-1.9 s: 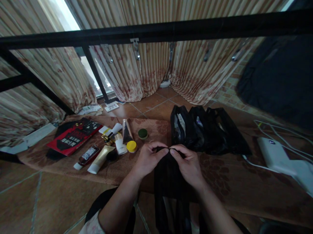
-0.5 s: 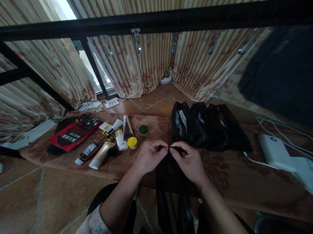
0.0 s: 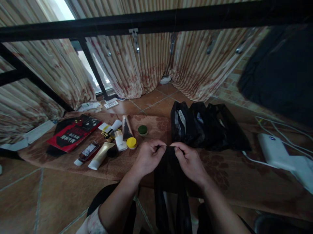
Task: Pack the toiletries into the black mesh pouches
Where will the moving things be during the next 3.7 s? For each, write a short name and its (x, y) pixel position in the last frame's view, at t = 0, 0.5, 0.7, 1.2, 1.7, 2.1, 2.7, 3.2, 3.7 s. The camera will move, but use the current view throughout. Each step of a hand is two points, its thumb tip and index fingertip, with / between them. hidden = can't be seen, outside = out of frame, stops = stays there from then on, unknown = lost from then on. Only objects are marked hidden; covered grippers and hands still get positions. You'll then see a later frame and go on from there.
black mesh pouch: (171, 187) (163, 179) (165, 171) (164, 161) (169, 175) (163, 171) (166, 157) (163, 154) (161, 154)
left hand: (165, 147)/(168, 151) (159, 142)/(161, 144) (147, 135)/(149, 136) (139, 132)/(140, 132) (146, 136)/(149, 136) (148, 136)/(150, 137) (174, 162)/(173, 155) (167, 155)/(170, 155) (163, 156)/(169, 159)
right hand: (175, 148)/(167, 148) (175, 146)/(169, 142) (175, 147)/(172, 141) (209, 193)/(185, 156) (191, 215)/(172, 156) (173, 181)/(172, 161) (167, 160)/(173, 156) (172, 155)/(169, 156) (173, 156)/(169, 159)

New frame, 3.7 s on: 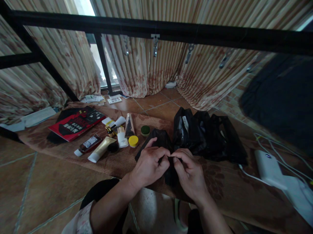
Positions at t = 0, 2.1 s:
left hand: (166, 157)/(171, 161) (146, 151)/(153, 135)
right hand: (175, 159)/(170, 160) (175, 159)/(178, 140)

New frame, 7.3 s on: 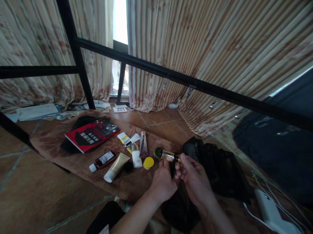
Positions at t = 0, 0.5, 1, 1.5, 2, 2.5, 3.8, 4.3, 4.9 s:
small gold and black bottle: (168, 155) (173, 158) (176, 157) (171, 154) (166, 156) (165, 160) (165, 159) (167, 158) (173, 158)
small gold bottle cap: (179, 159) (185, 159) (183, 155) (181, 149) (186, 153) (182, 159) (180, 169) (183, 168) (188, 162)
right hand: (181, 155)/(179, 164) (187, 151)/(184, 165) unknown

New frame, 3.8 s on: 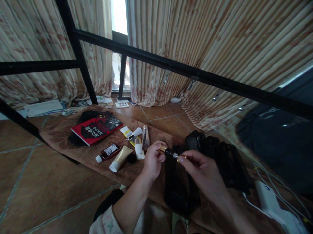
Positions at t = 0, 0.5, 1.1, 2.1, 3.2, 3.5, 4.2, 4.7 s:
small gold and black bottle: (166, 150) (168, 149) (174, 149) (177, 149) (184, 154) (185, 157) (183, 152) (186, 153)
small gold bottle cap: (180, 159) (183, 158) (189, 153) (192, 150) (200, 158) (202, 162) (198, 161) hidden
left hand: (162, 146)/(165, 147) (163, 145)/(165, 146) (172, 149)/(173, 143) (176, 151)/(175, 144) (184, 163)/(179, 140) (187, 164)/(185, 149) (182, 153)/(181, 145) (186, 159)/(184, 147)
right hand: (179, 157)/(178, 160) (183, 155)/(182, 157) (187, 154)/(188, 151) (196, 151)/(191, 150) (201, 159)/(198, 155) (199, 165)/(199, 163) (194, 162)/(197, 157) (185, 165)/(182, 159)

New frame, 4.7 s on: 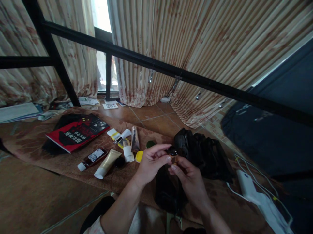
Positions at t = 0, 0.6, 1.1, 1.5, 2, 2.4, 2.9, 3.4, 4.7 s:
small gold and black bottle: (173, 153) (177, 158) (167, 149) (168, 149) (170, 150) (170, 151) (174, 163) hidden hidden
left hand: (172, 159)/(171, 147) (175, 163)/(174, 155) (169, 154)/(167, 139) (168, 151)/(167, 141) (169, 155)/(169, 142) (170, 156)/(170, 145) (170, 168)/(163, 152) (159, 167)/(163, 152) (161, 168)/(165, 152)
right hand: (172, 165)/(169, 159) (171, 163)/(170, 156) (176, 161)/(174, 153) (179, 158)/(178, 151) (182, 160)/(183, 152) (183, 160)/(181, 154) (176, 162)/(175, 159) (171, 156)/(169, 152) (161, 158)/(165, 155)

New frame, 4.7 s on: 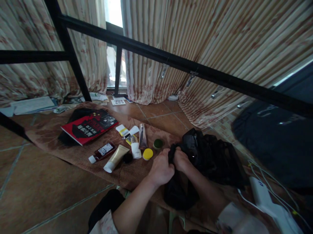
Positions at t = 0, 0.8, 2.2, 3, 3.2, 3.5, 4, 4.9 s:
metallic pink tube with silver cap: (143, 136) (143, 136) (144, 131) (208, 152) (208, 155) (199, 160) (192, 164) (186, 166)
left hand: (169, 167)/(173, 151) (171, 165)/(170, 158) (178, 173)/(178, 164) (173, 161)/(176, 153) (174, 160)/(178, 152) (176, 160)/(180, 152) (177, 159)/(182, 151) (172, 159)/(176, 148)
right hand: (169, 156)/(172, 154) (172, 163)/(171, 164) (139, 131)/(142, 130) (206, 153)/(206, 144) (207, 155)/(204, 147) (202, 154)/(196, 152) (191, 155)/(193, 148) (190, 158)/(194, 147)

